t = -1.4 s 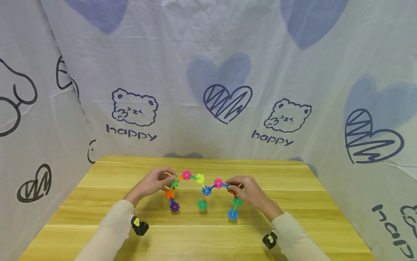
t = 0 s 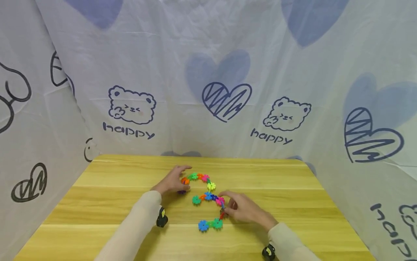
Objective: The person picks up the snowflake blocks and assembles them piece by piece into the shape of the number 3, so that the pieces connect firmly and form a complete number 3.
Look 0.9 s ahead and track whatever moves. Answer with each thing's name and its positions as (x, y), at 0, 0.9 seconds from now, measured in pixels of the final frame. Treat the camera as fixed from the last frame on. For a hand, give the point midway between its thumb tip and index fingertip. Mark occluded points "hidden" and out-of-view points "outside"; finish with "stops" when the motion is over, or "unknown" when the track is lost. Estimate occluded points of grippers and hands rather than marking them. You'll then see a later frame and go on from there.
right hand: (219, 199) (217, 217)

